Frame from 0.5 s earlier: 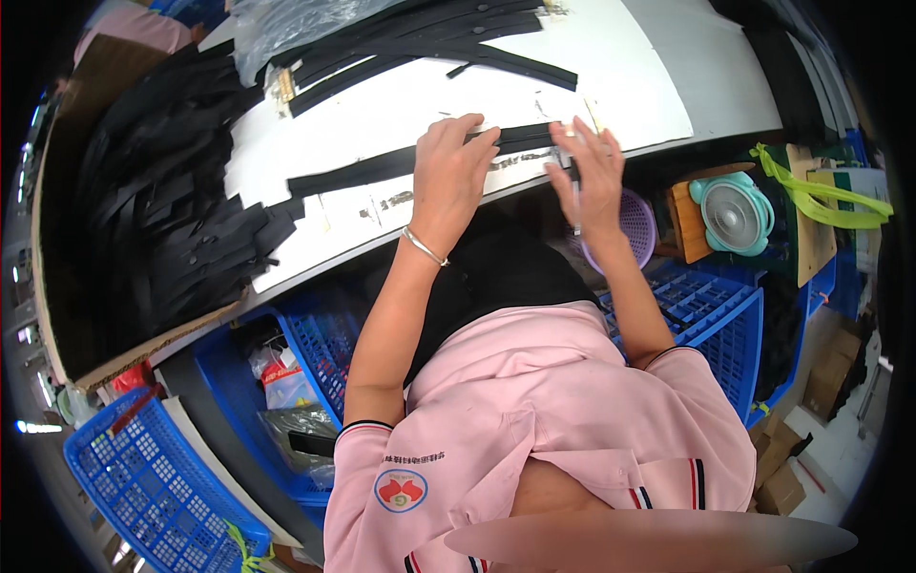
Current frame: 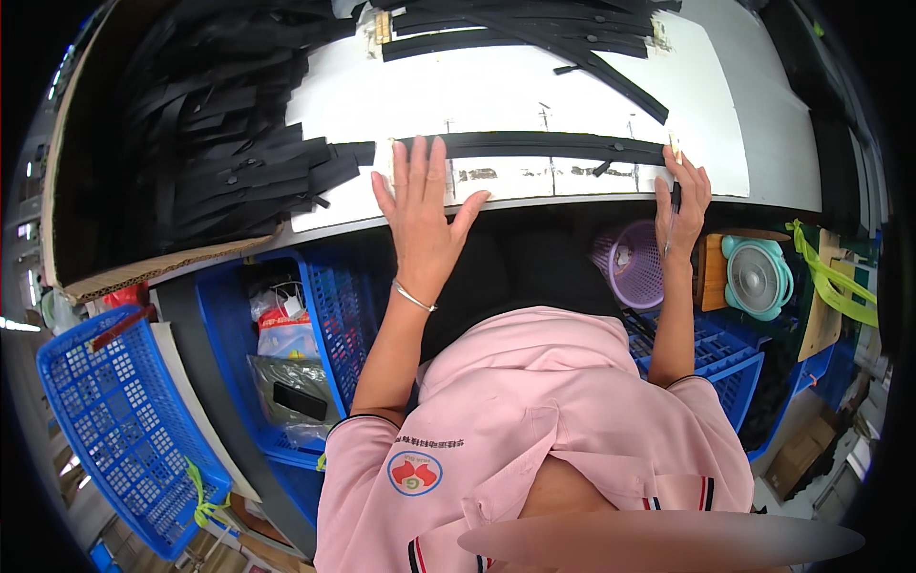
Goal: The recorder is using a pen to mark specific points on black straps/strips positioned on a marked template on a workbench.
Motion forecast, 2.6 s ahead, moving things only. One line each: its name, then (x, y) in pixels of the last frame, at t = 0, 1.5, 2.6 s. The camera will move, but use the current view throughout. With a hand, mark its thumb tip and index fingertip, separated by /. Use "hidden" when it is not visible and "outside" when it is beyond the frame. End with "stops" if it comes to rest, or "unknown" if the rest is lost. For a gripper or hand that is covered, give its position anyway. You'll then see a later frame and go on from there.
black and silver pen: (674, 198) (517, 141) (604, 134)
left hand: (478, 192)/(443, 147) (484, 205)/(442, 154) (546, 207)/(532, 153)
right hand: (659, 178)/(667, 159) (469, 153)/(474, 157) (563, 130)/(562, 139)

